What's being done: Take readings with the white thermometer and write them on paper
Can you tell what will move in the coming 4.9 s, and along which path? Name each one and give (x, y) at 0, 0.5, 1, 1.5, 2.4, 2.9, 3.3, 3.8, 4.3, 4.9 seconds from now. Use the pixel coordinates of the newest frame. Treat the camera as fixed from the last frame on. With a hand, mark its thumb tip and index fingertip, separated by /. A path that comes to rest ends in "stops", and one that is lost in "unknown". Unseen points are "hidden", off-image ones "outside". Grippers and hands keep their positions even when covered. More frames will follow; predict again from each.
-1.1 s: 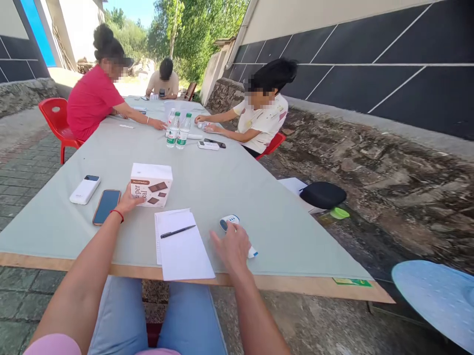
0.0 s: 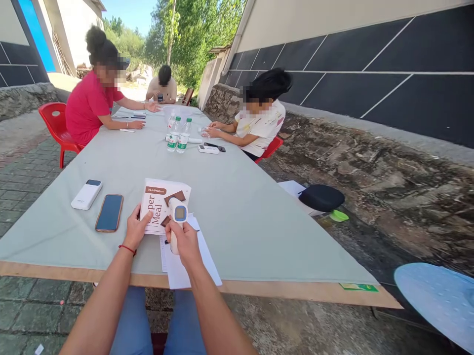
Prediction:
white and blue infrared thermometer: (177, 221) (178, 220) (181, 227) (191, 250) (233, 231) (240, 243) stops
black pen: (167, 242) (167, 242) (167, 242) (167, 242) (167, 242) (182, 236) (179, 235) (201, 223) (180, 227) (176, 226)
white Super Meal box: (165, 206) (166, 206) (166, 206) (167, 205) (165, 190) stops
left hand: (153, 211)/(149, 203) (153, 212)/(150, 205) (153, 212)/(147, 202) (152, 210)/(148, 201) (157, 199)/(146, 189) (157, 203)/(148, 191) (162, 232)/(163, 223) (167, 239)/(165, 228) (165, 236)/(166, 228) (168, 238)/(168, 230)
right hand: (170, 220)/(168, 227) (169, 219)/(169, 226) (171, 233)/(171, 235) (174, 263)/(169, 258) (230, 239)/(232, 229) (195, 231)/(189, 230) (196, 233)/(193, 234) (191, 226)/(192, 227) (173, 229)/(172, 232) (173, 232)/(172, 234)

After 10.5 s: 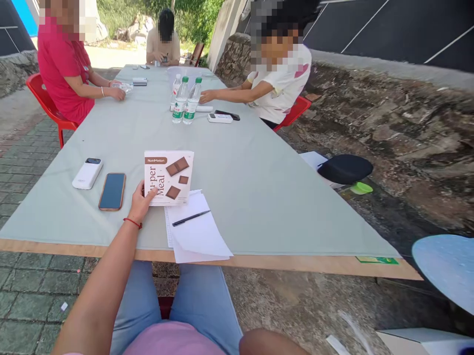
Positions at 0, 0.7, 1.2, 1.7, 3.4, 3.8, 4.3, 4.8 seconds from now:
white and blue infrared thermometer: hidden (186, 191) (179, 191) hidden (243, 208) (240, 216) stops
black pen: (191, 218) (191, 218) (191, 218) (191, 218) (191, 218) (186, 218) (204, 198) (192, 207)
white Super Meal box: (168, 178) (168, 179) (168, 179) (167, 178) hidden (168, 168) stops

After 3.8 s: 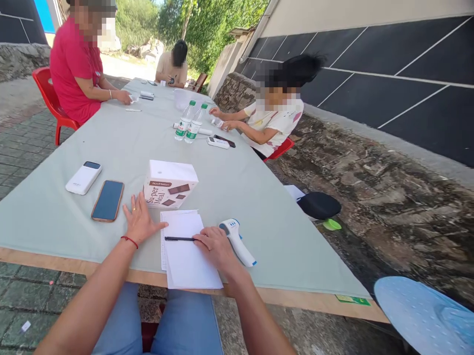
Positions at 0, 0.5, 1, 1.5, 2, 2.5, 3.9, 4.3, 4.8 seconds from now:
black pen: (182, 239) (204, 221) (188, 227) stops
left hand: (163, 222)/(142, 190) (165, 234)/(147, 195) stops
right hand: (197, 238)/(192, 239) (190, 222)/(191, 225) (177, 229)/(177, 230) (174, 231)/(174, 232) (174, 231)/(173, 232) (174, 231)/(174, 233) stops

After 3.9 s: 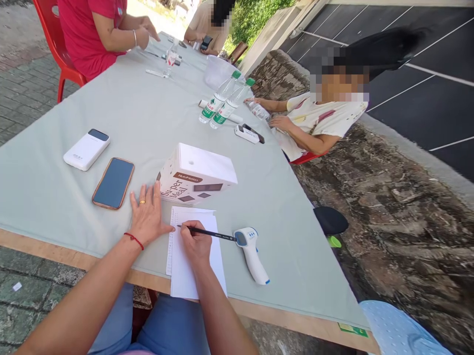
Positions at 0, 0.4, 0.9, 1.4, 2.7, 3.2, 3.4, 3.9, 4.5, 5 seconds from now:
white and blue infrared thermometer: (252, 253) (252, 253) (252, 253) (252, 253) (246, 238) (241, 243) (216, 237) (208, 236) (207, 237) (214, 241)
black pen: (207, 233) (207, 233) (207, 232) (216, 255) (254, 248) stops
white Super Meal box: (195, 175) (195, 175) (195, 175) (195, 175) (194, 188) stops
left hand: (171, 227)/(159, 182) (171, 227)/(159, 182) (171, 227)/(158, 182) (168, 225)/(157, 181) (174, 197)/(168, 181) (174, 195)/(168, 177) stops
right hand: (184, 227)/(183, 227) (184, 228)/(183, 228) (186, 227)/(184, 227) (208, 228)/(207, 222) (233, 237)/(245, 235) (211, 235)/(204, 233) (192, 227)/(185, 233) (185, 223)/(180, 227) (185, 224)/(179, 227) (187, 228)/(181, 230)

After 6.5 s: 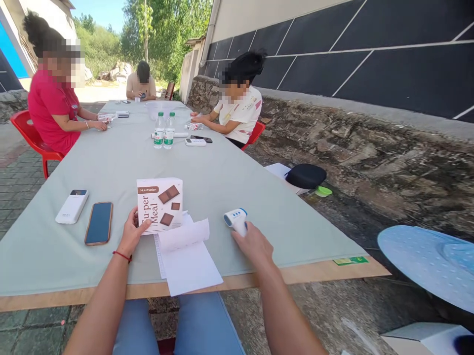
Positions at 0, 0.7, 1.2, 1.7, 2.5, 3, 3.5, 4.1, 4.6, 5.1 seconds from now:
white and blue infrared thermometer: (238, 223) (241, 233) stops
black pen: hidden (174, 233) (175, 234) (188, 233) (191, 233) (193, 233) (192, 237) (192, 238) (194, 235) (195, 235)
white Super Meal box: (159, 205) (151, 196) (150, 195) (160, 191) stops
left hand: (151, 219)/(142, 206) (147, 215)/(136, 201) (138, 214)/(133, 215) (167, 251)/(159, 228) (170, 251)/(164, 232) stops
right hand: (235, 230)/(241, 224) (187, 236)/(179, 233) (187, 235)/(183, 236) (175, 233)/(172, 230) (173, 237)/(174, 239) stops

